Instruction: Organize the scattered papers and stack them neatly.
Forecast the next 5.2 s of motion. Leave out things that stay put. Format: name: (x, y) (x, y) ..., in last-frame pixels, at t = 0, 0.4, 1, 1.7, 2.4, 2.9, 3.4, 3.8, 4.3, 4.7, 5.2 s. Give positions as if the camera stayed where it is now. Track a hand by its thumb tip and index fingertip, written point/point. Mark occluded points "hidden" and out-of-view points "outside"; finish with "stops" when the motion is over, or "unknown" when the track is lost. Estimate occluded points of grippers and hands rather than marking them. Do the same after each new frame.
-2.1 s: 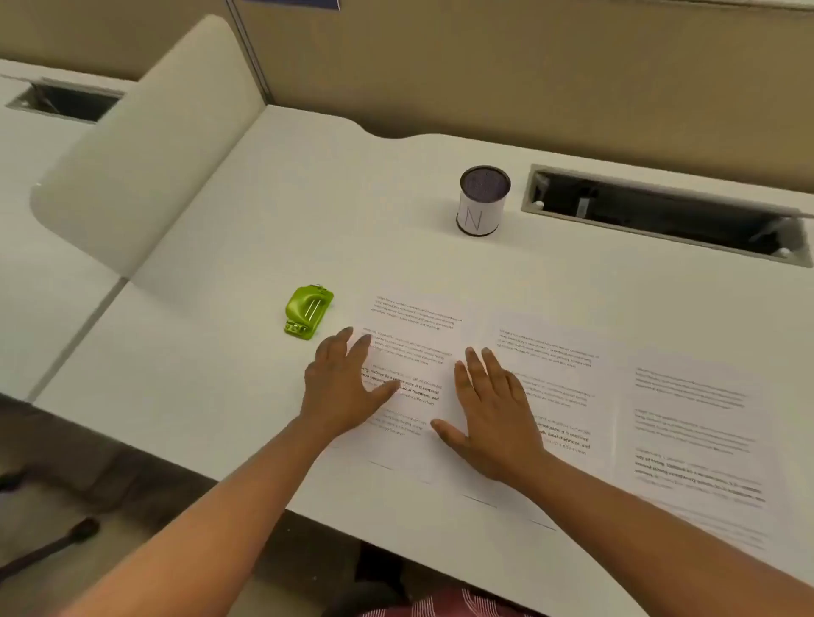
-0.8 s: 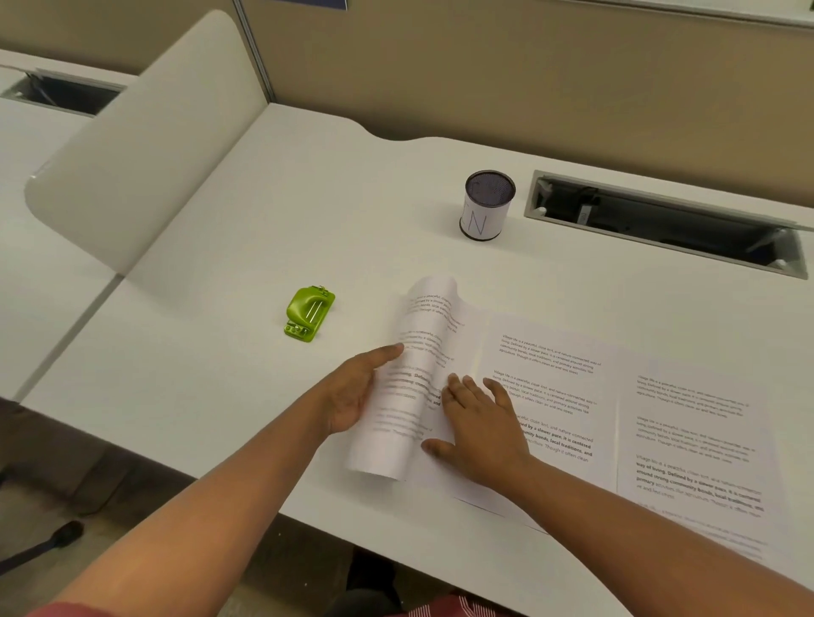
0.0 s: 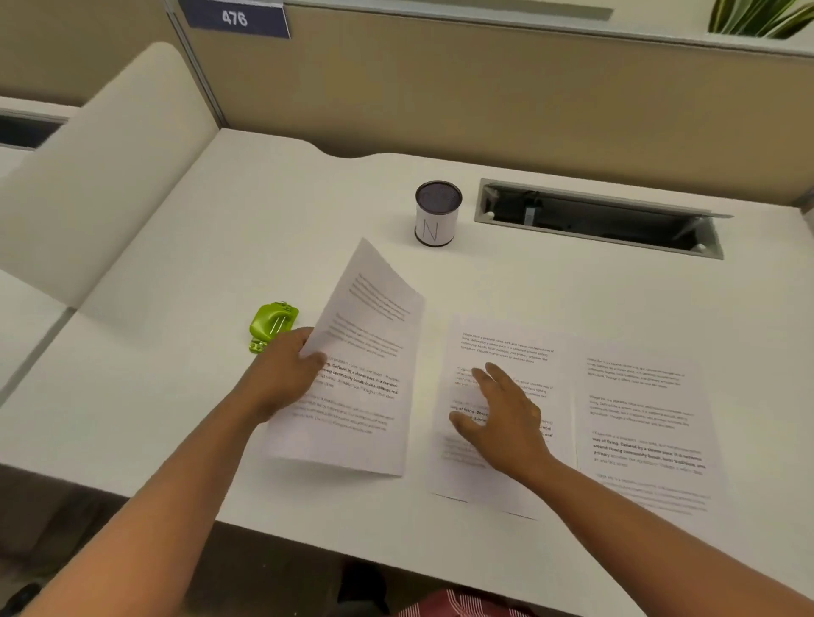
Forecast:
printed paper sheet: (354, 369) (432, 362) (478, 414) (477, 416) (422, 375) (420, 359) (411, 434) hidden hidden hidden hidden
printed paper sheet: (500, 410) (500, 410) (500, 410) (535, 436) (532, 390) (525, 372) (489, 376) (495, 374) (501, 350) (471, 384) (484, 403)
left hand: (321, 349)/(333, 338) (399, 364)/(406, 351) (441, 408)/(447, 400) (437, 407)/(445, 400) (385, 359)/(397, 341) (410, 351)/(420, 334) (439, 343)/(461, 343) (465, 348)/(468, 342) (469, 340)/(478, 333) (453, 363)/(461, 359) (466, 380)/(476, 372)
right hand: (458, 410)/(482, 367) (527, 418)/(560, 386) (557, 428)/(578, 401) (551, 413)/(578, 405) (618, 381)/(597, 380) (618, 354)/(601, 350) (574, 368)/(580, 347) (566, 375)/(564, 351) (574, 367)/(570, 344) (629, 400)/(633, 390) (700, 461)/(742, 455)

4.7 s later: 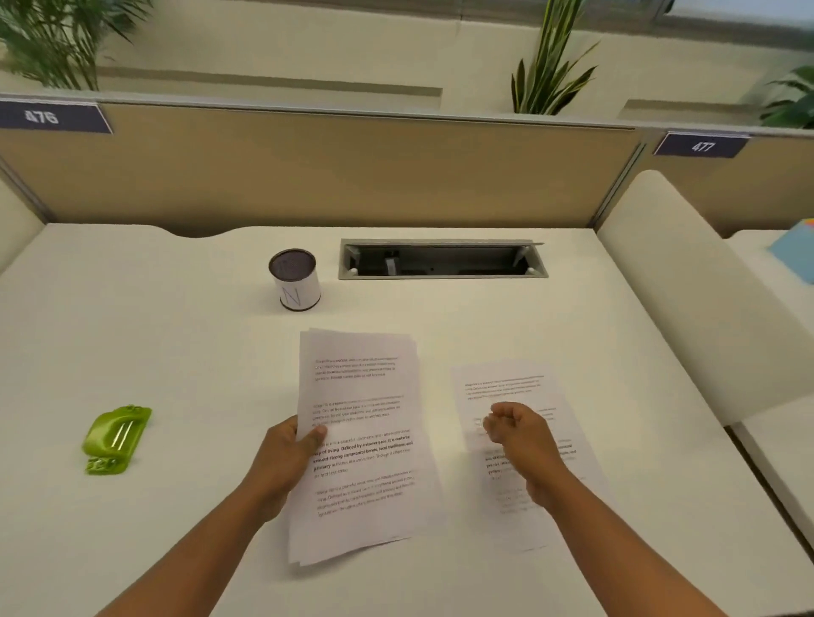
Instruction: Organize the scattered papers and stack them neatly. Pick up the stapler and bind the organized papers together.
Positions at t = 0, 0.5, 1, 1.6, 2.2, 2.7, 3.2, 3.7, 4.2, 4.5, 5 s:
printed paper sheet: (362, 439) (387, 452) (380, 452) (349, 437) (325, 435) hidden hidden hidden hidden hidden hidden
printed paper sheet: (524, 448) (538, 443) (523, 441) (494, 398) (420, 416) (393, 413) (383, 407) (368, 403) (371, 396) (373, 397) (377, 403)
left hand: (322, 426)/(331, 419) (342, 439)/(352, 428) (335, 442)/(346, 430) (305, 428)/(315, 417) (334, 411)/(347, 395) (340, 388)/(351, 377) (336, 370)/(343, 357) (324, 386)/(345, 373) (329, 386)/(350, 370) (335, 394)/(356, 378) (338, 408)/(356, 390)
right hand: (485, 419)/(489, 408) (558, 457)/(589, 441) (552, 455)/(561, 445) (537, 394)/(526, 388) (475, 399)/(466, 384) (454, 406)/(451, 384) (442, 395)/(443, 366) (440, 403)/(430, 379) (439, 399)/(425, 378) (437, 405)/(426, 383) (435, 417)/(419, 404)

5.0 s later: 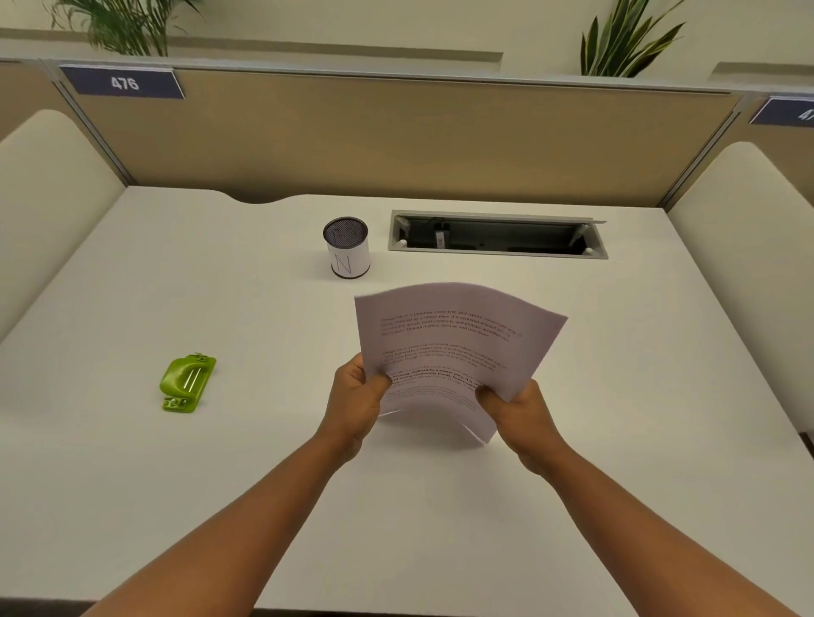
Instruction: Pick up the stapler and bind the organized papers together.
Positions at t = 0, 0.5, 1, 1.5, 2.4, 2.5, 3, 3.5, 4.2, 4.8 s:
printed paper sheet: (445, 356) (444, 355) (394, 339) (406, 342) (427, 368) (428, 366) (425, 343) (425, 343) (424, 342) (418, 354)
left hand: (386, 372)/(404, 356) (393, 371)/(402, 355) (361, 362)/(364, 347) (380, 373)/(377, 355) (347, 347)/(353, 330) (346, 342)/(355, 328) (354, 364)/(363, 347) (355, 375)/(361, 357) (352, 380)/(363, 361) (334, 361)/(342, 349)
right hand: (480, 389)/(466, 375) (478, 393)/(464, 380) (488, 395)/(479, 378) (444, 396)/(453, 366) (494, 388)/(481, 371) (496, 382)/(484, 365) (486, 392)/(480, 371) (481, 397)/(470, 387) (483, 406)/(471, 403) (502, 370)/(500, 354)

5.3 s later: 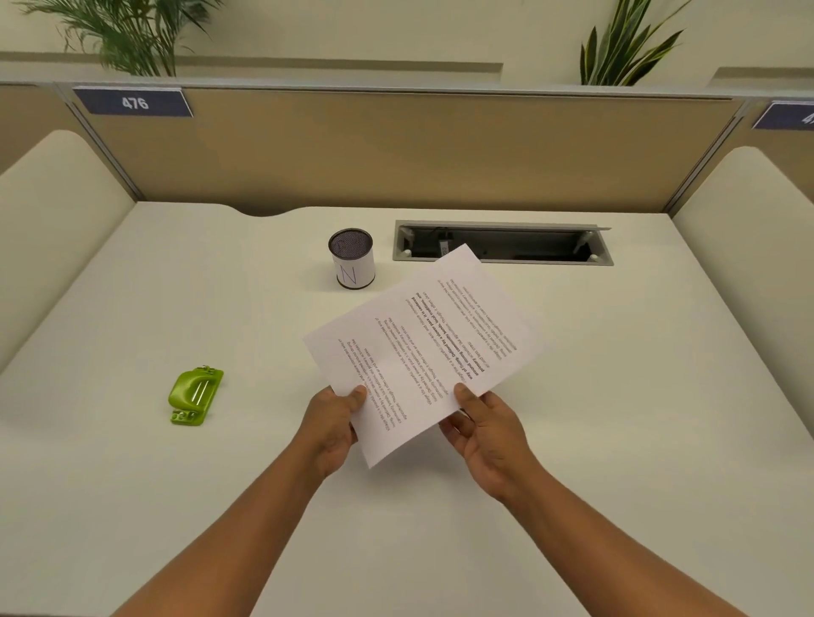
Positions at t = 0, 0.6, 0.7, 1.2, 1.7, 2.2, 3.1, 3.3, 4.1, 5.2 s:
printed paper sheet: (422, 350) (443, 345) (439, 349) (423, 357) (428, 348) (427, 357) (429, 350) (406, 341) (432, 335) (423, 339)
left hand: (362, 392)/(366, 376) (364, 377)/(303, 353) (371, 355)/(305, 320) (381, 358)/(387, 338) (377, 368)/(389, 352) (376, 371)/(387, 355) (373, 365)/(382, 357) (360, 359)/(365, 348) (336, 343)/(279, 329) (360, 371)/(363, 362)
right hand: (454, 390)/(454, 381) (475, 374)/(468, 358) (477, 371)/(467, 355) (475, 369)/(459, 362) (473, 383)/(456, 378) (469, 389)/(456, 384) (469, 389)/(451, 377) (474, 385)/(470, 371) (493, 374)/(487, 354) (482, 394)/(470, 386)

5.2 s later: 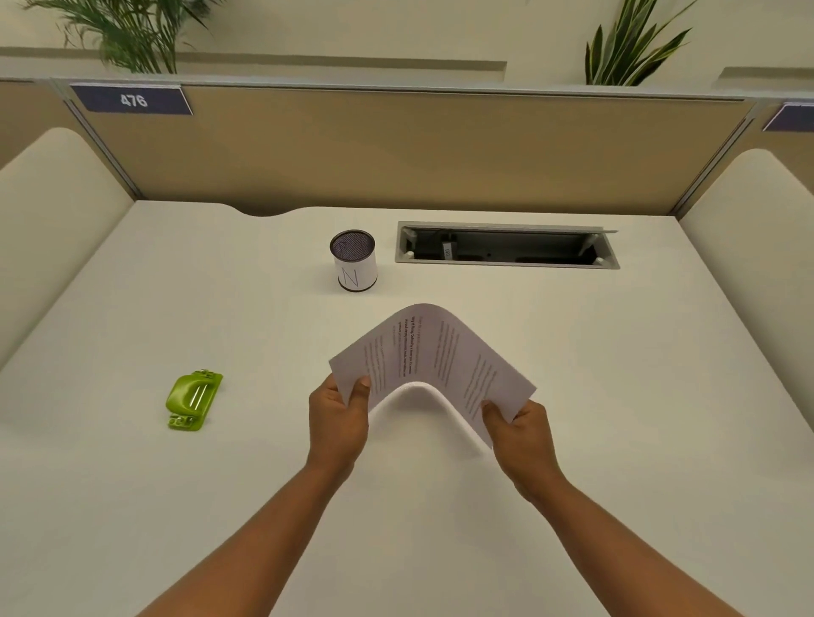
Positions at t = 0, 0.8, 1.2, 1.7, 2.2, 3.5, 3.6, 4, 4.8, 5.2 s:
printed paper sheet: (426, 346) (419, 353) (407, 357) (436, 345) (439, 351) (426, 370) (424, 360) (402, 381) (320, 404) (286, 405)
left hand: (362, 378)/(365, 369) (350, 380)/(357, 371) (337, 381)/(344, 369) (368, 389)/(369, 371) (382, 359)/(329, 293) (377, 375)/(389, 364) (376, 374)/(389, 365) (342, 375)/(353, 363) (233, 384)/(224, 368) (177, 378)/(162, 399)
right hand: (486, 403)/(475, 395) (487, 399)/(478, 387) (505, 377)/(528, 359) (457, 389)/(462, 366) (482, 374)/(469, 362) (474, 396)/(459, 401) (474, 391)/(458, 394) (453, 390)/(442, 380) (368, 396)/(362, 400) (333, 398)/(327, 401)

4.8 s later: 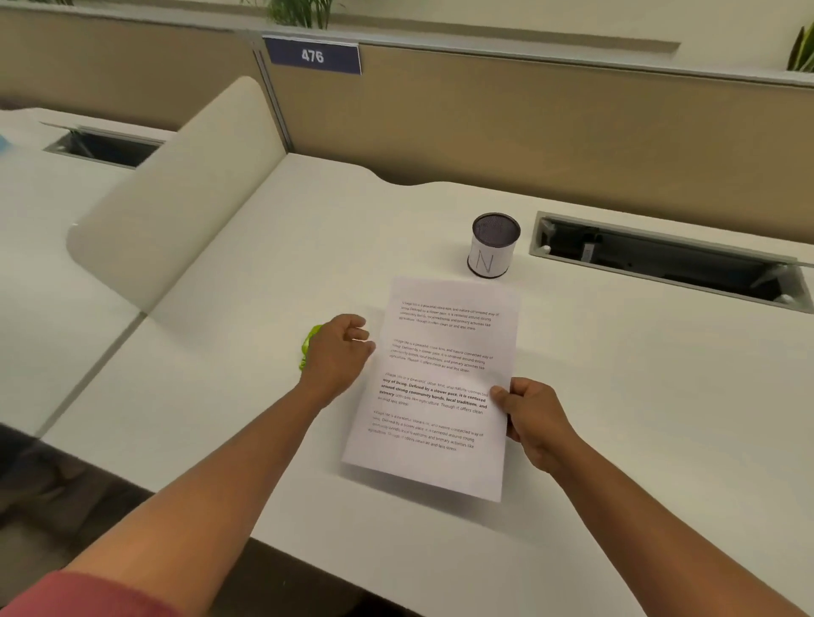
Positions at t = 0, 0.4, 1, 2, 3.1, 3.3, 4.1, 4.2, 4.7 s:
printed paper sheet: (440, 384) (402, 375) (503, 383) (593, 433) (577, 424) stops
green hole punch (stapler): (310, 346) (325, 350) (414, 351) (494, 392) stops
left hand: (367, 344)/(360, 327) (313, 325)/(301, 342) (420, 333)/(406, 346) (508, 378)/(495, 389) (509, 376)/(497, 389) (510, 376)/(497, 388) (521, 389)/(501, 376) (520, 389)/(501, 375) (516, 391)/(494, 380)
right hand: (491, 389)/(483, 391) (450, 380)/(443, 382) (567, 395)/(559, 397) (653, 448)/(643, 447) (636, 438)/(629, 440) stops

